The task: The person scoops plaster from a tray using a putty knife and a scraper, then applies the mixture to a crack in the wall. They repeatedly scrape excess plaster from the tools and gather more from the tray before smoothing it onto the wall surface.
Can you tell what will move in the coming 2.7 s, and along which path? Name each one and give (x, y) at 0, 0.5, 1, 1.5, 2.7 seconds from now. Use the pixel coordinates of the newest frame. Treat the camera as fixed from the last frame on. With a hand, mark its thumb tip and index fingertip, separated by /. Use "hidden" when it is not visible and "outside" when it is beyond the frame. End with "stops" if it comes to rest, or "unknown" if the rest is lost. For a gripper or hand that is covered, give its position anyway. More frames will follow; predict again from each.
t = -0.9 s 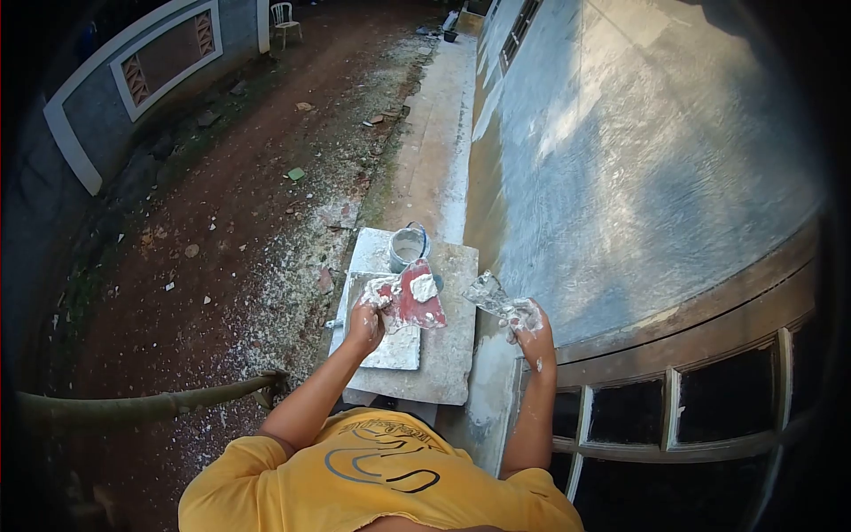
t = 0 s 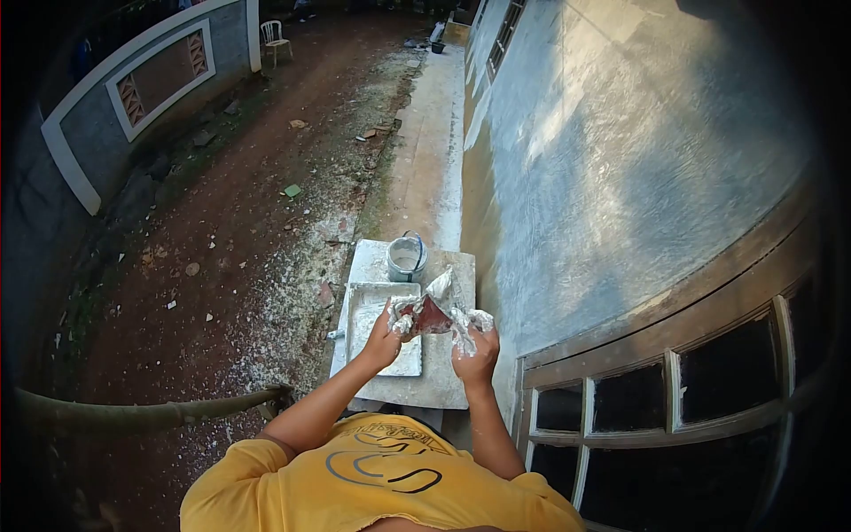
red plaster scraper: (427, 309) (415, 325) (407, 290) (417, 305) (403, 308)
metal putty knife: (452, 309) (448, 330) (478, 321) (445, 323) (476, 320)
left hand: (402, 323)/(411, 298) (388, 314)/(396, 299) (373, 301)/(375, 290) (398, 316)/(397, 295) (380, 306)/(385, 294)
right hand: (462, 339)/(466, 326) (473, 332)/(467, 328) (484, 343)/(490, 333) (451, 355)/(453, 342) (493, 339)/(487, 331)

